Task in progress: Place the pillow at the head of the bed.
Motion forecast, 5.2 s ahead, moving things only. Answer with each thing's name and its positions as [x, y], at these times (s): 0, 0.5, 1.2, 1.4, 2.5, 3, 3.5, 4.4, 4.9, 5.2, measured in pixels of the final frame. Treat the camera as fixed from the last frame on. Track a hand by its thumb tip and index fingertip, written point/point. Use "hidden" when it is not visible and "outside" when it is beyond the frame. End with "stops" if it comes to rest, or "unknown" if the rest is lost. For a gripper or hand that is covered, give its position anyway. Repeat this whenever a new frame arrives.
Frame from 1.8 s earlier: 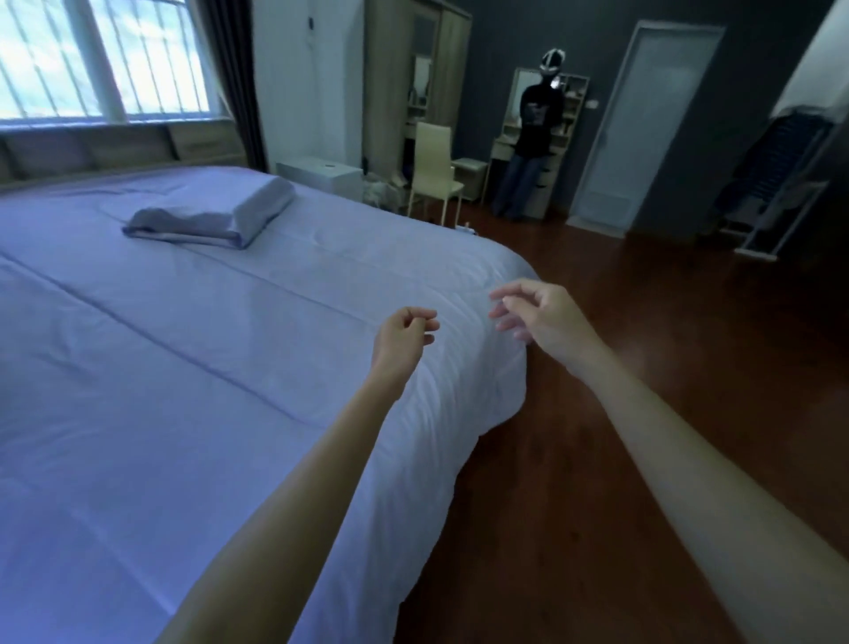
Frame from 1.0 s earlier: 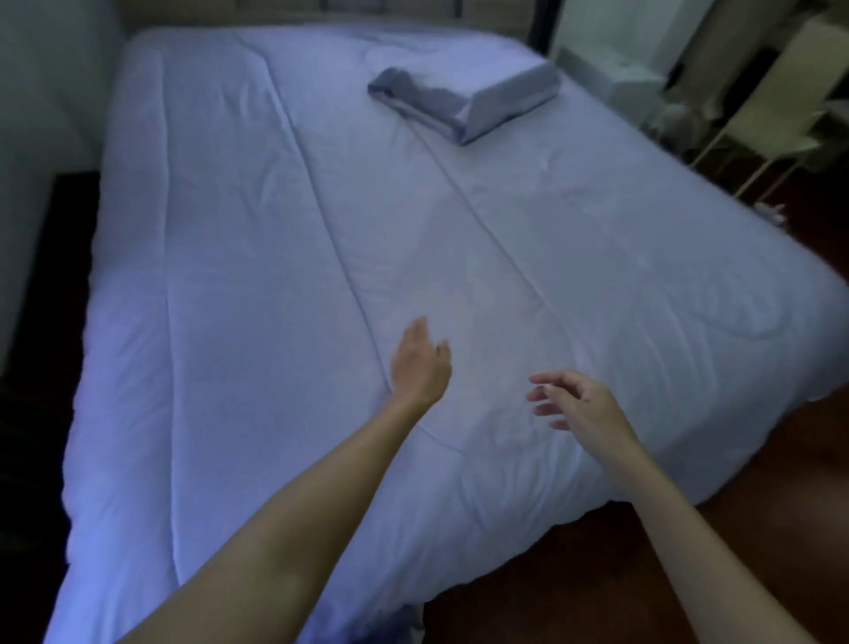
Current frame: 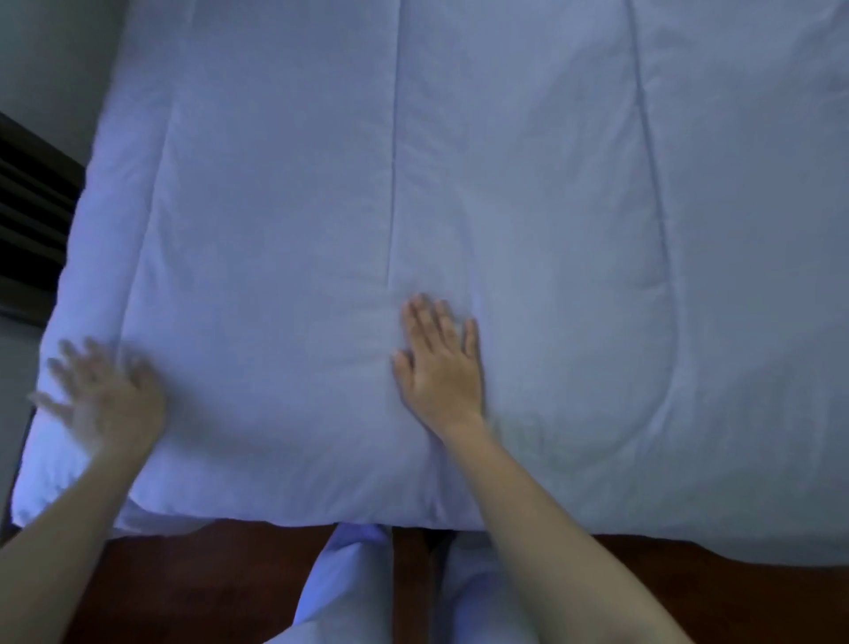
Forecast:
left hand: [156, 360]/[111, 342] [658, 388]/[647, 345] [446, 399]/[392, 366] [443, 395]/[390, 374] outside/[831, 287] outside/[835, 276] outside outside outside outside
right hand: [414, 357]/[426, 313] outside [583, 435]/[587, 389] [723, 441]/[725, 400] outside outside outside outside outside outside

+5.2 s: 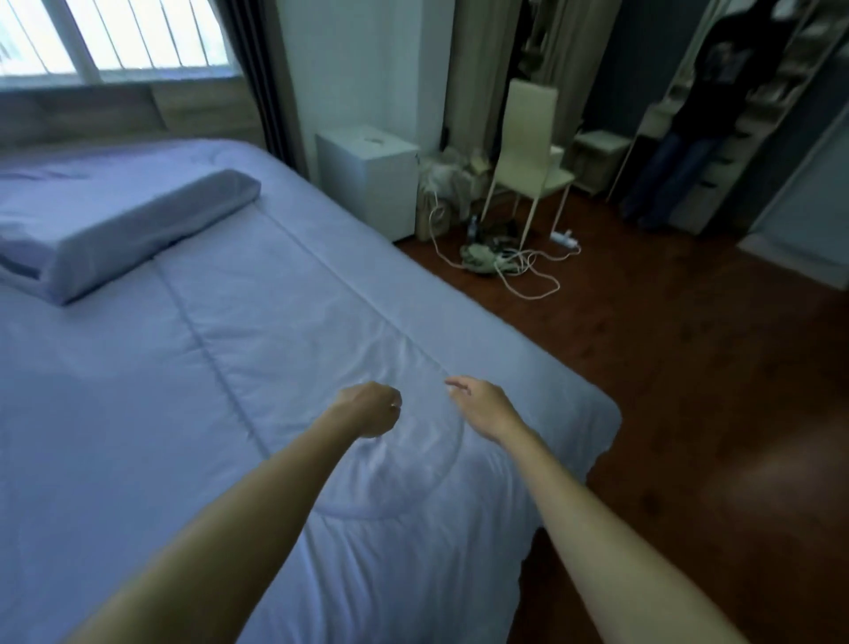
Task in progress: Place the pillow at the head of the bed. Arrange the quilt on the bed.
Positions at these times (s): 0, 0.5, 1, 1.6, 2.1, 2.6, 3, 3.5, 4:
left hand: [398, 397]/[403, 397] [602, 265]/[610, 278] [696, 238]/[722, 239] [666, 176]/[681, 172] [624, 184]/[637, 177] [586, 199]/[595, 190] [498, 183]/[504, 175] [414, 211]/[408, 205] [348, 265]/[333, 285]
right hand: [455, 382]/[450, 379] [651, 260]/[628, 266] [786, 224]/[767, 231] [696, 159]/[688, 164] [655, 158]/[647, 154] [596, 175]/[589, 173] [494, 143]/[493, 137] [392, 199]/[383, 202] [354, 277]/[335, 279]

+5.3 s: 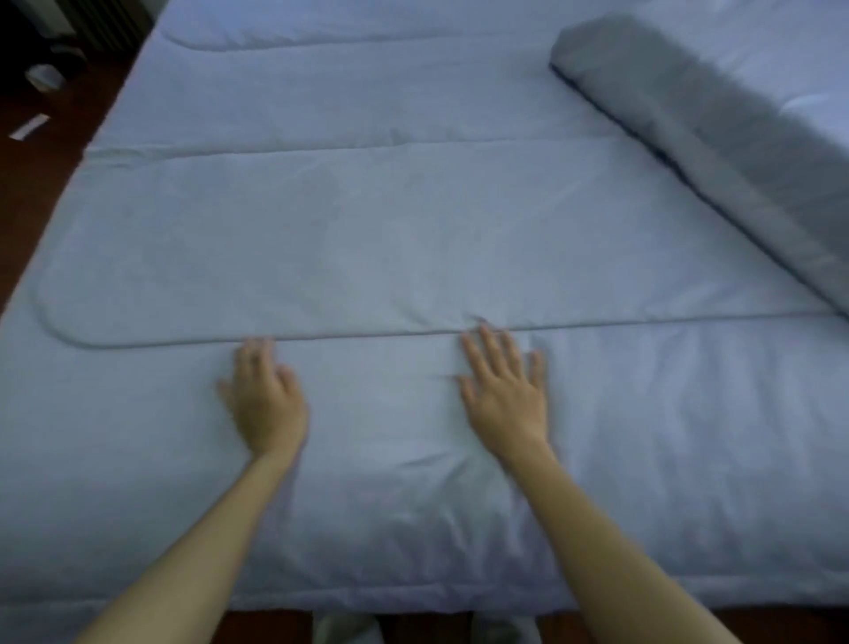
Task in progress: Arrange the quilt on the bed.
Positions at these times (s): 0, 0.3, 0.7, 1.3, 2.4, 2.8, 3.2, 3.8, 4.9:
lavender pillow: [743, 133] [743, 133] [743, 133] [743, 133] [743, 133] [743, 133] [743, 133] [743, 133] outside
left hand: [279, 374]/[271, 352] [603, 394]/[601, 358] [430, 385]/[404, 352] [706, 356]/[675, 318] [558, 499]/[529, 478] outside outside outside outside/[844, 249]
right hand: [465, 381]/[473, 342] [786, 434]/[801, 398] [661, 401]/[686, 370] outside outside outside outside outside outside

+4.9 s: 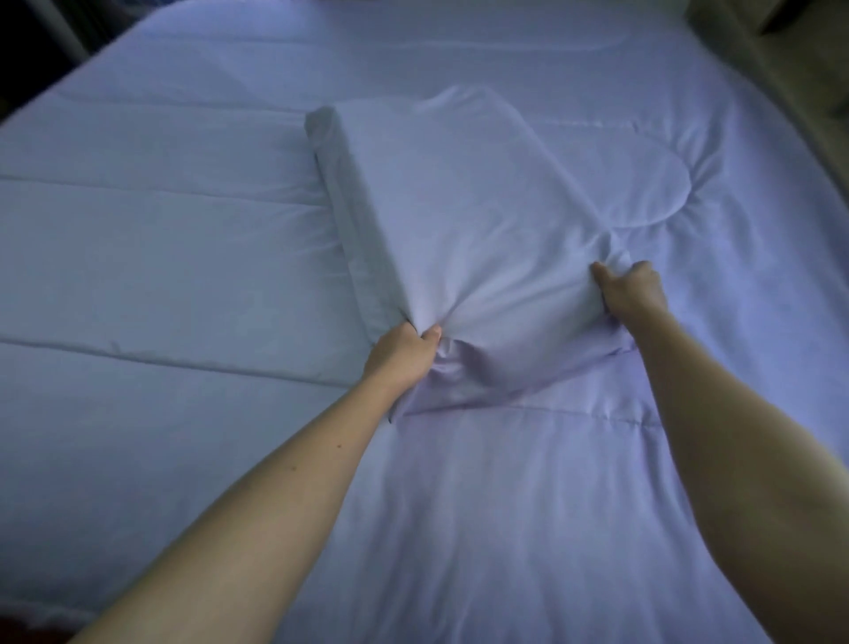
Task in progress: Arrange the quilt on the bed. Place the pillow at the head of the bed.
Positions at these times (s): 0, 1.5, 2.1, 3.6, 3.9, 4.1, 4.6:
lavender pillow: [464, 239] [397, 426] [397, 426] hidden [414, 405] [413, 410] [581, 360]
left hand: [433, 325]/[416, 335] [280, 465]/[295, 421] [350, 450]/[381, 397] unknown
right hand: [594, 265]/[630, 274] [334, 588]/[311, 534] [501, 315]/[507, 288] unknown

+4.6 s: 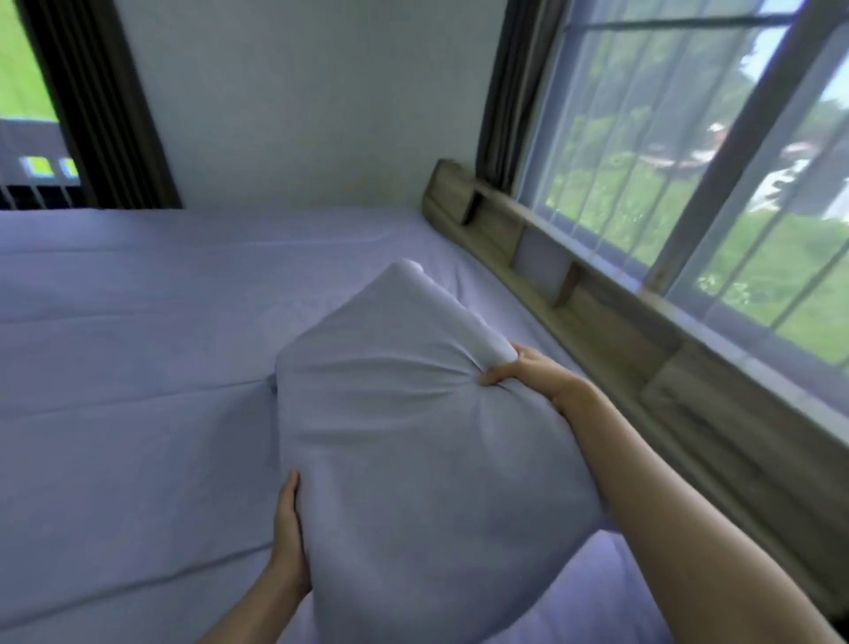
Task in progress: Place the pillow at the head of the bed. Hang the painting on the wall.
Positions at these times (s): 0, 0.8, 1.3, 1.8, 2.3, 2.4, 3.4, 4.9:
lavender pillow: [427, 451] [604, 397] stops
left hand: [311, 465]/[345, 467] [570, 410]/[583, 422] [621, 429]/[603, 450] [694, 461]/[665, 426] outside outside outside unknown
right hand: [483, 378]/[477, 344] [702, 331]/[683, 313] [700, 326]/[709, 303] [785, 386]/[795, 365] outside outside outside unknown

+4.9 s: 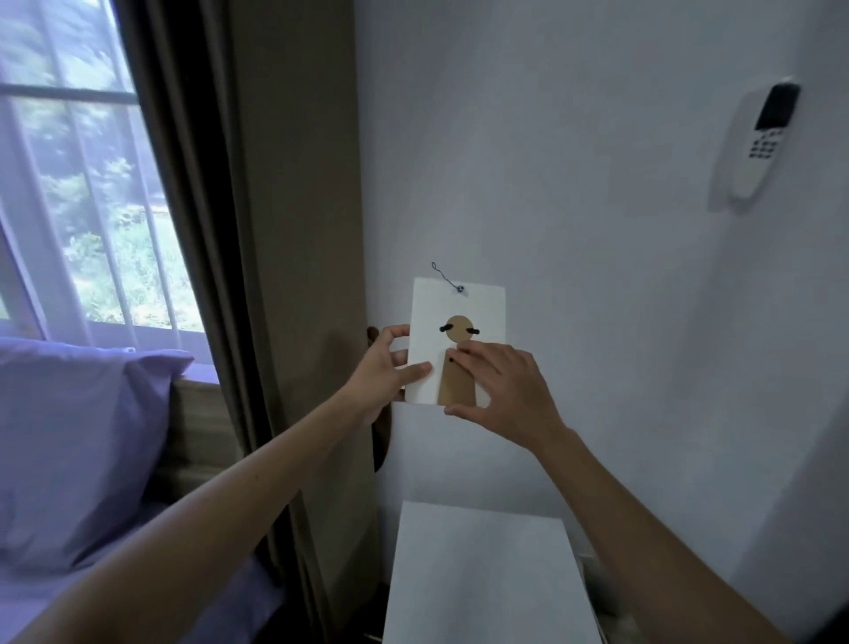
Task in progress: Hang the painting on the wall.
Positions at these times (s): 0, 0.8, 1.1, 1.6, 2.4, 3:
small white cartoon painting: [456, 343] [435, 350] [463, 355] [481, 422] [480, 579] [488, 596]
left hand: [430, 367]/[418, 336] [423, 371]/[417, 338] [455, 398]/[460, 360] [453, 415]/[441, 364] [443, 609]/[435, 539] outside/[444, 579]
right hand: [446, 409]/[454, 349] [485, 319]/[473, 312] [480, 326]/[482, 316] [533, 373]/[519, 355] [507, 576]/[513, 537] [509, 599]/[513, 558]

